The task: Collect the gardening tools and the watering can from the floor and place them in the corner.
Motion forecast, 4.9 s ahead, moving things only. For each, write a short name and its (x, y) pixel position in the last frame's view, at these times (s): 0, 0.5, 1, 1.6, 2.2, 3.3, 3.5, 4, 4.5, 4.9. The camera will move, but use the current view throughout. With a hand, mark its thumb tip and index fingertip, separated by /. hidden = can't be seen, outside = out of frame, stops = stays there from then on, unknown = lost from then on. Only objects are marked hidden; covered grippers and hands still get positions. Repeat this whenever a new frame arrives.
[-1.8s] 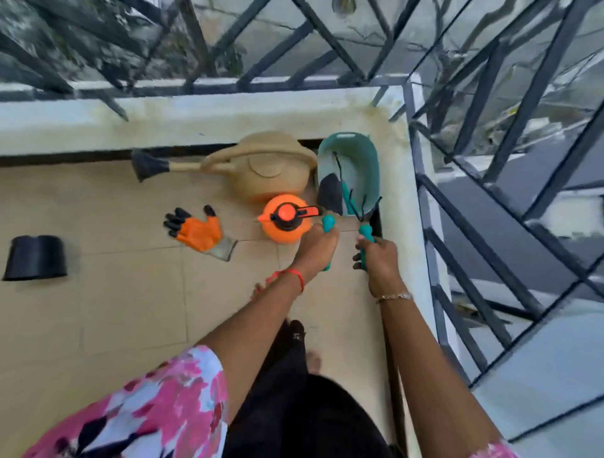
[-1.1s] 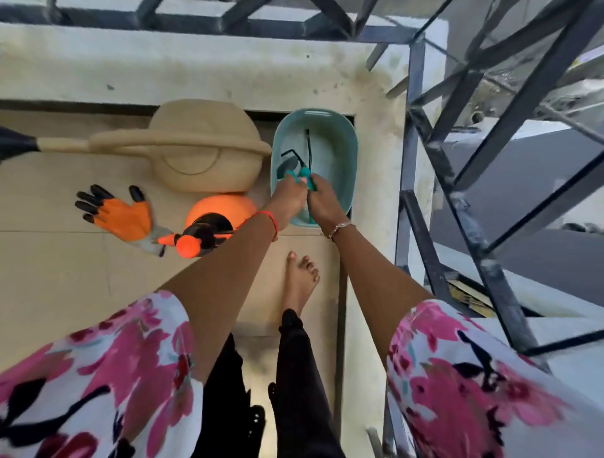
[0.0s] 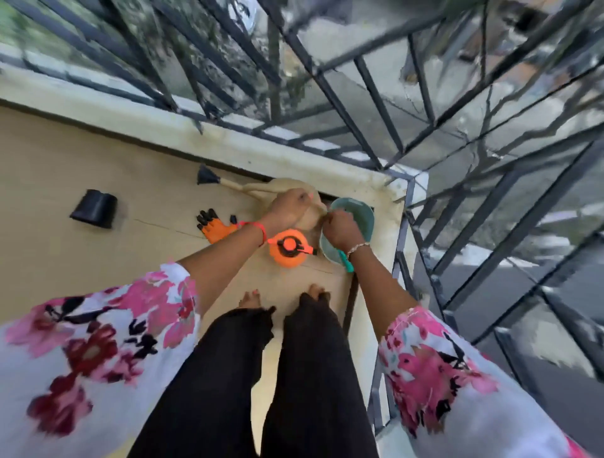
left hand: (312, 195)/(307, 210) (70, 235)/(93, 255) outside outside outside outside outside outside outside outside
right hand: (328, 221)/(326, 226) (143, 233)/(132, 231) outside outside outside outside outside outside outside outside

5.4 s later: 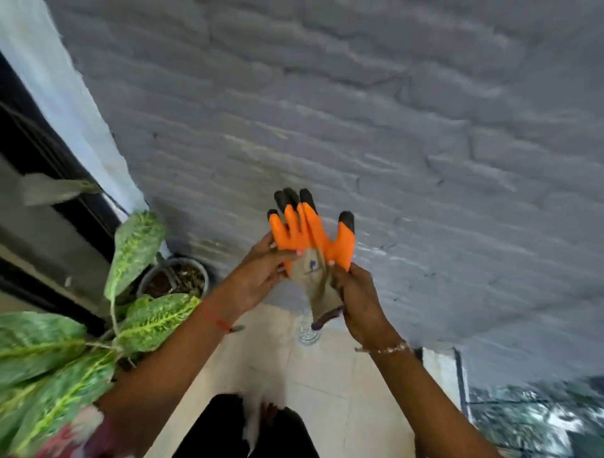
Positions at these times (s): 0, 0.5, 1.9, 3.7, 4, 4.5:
orange and grey gardening glove: (311, 251) outside hidden outside outside hidden
left hand: (299, 257)/(300, 230) outside unknown
right hand: (330, 264)/(322, 274) outside unknown

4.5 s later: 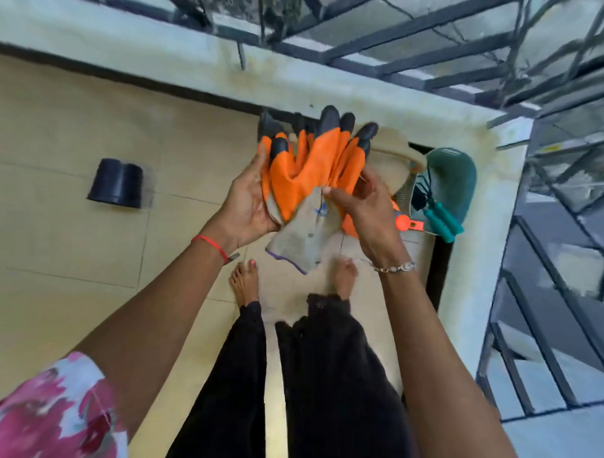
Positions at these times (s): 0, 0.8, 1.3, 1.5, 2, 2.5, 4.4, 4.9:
orange and grey gardening glove: (282, 170) (457, 156) (444, 161) (438, 161) (450, 163) (450, 163) hidden hidden
orange and grey gardening glove: (317, 184) (474, 181) (455, 176) (449, 175) (456, 176) stops
small black plastic pot: (117, 183) (117, 183) (117, 183) (117, 183) (117, 183) (117, 183) (104, 200) (160, 217)
left hand: (281, 144)/(321, 153) (472, 181)/(473, 163) (441, 229)/(422, 244) (382, 249)/(381, 259) (446, 184)/(454, 174) (274, 196)/(285, 186) (80, 219)/(67, 224) (101, 246)/(97, 229)
right hand: (320, 191)/(332, 165) (499, 190)/(510, 181) (470, 189)/(474, 188) (470, 196)/(467, 197) (462, 182)/(453, 184) (304, 200)/(302, 207) (111, 206)/(109, 203) (185, 237)/(194, 224)

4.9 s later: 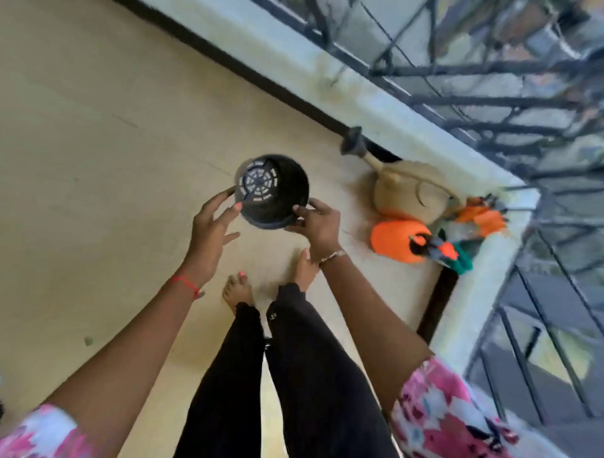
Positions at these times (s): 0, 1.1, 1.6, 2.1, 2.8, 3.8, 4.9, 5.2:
small black plastic pot: (272, 192) (417, 274) (435, 280) stops
left hand: (239, 203)/(235, 188) (401, 287)/(395, 285) (395, 289)/(389, 288) (472, 305)/(465, 298) unknown
right hand: (295, 214)/(297, 205) (421, 297)/(421, 293) (440, 299)/(430, 303) (471, 302)/(473, 290) unknown

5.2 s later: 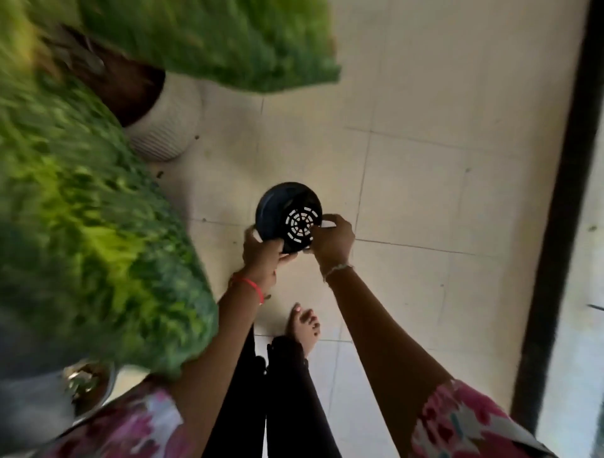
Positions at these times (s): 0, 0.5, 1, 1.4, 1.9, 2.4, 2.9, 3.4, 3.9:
small black plastic pot: (289, 217) hidden hidden hidden hidden hidden outside outside outside

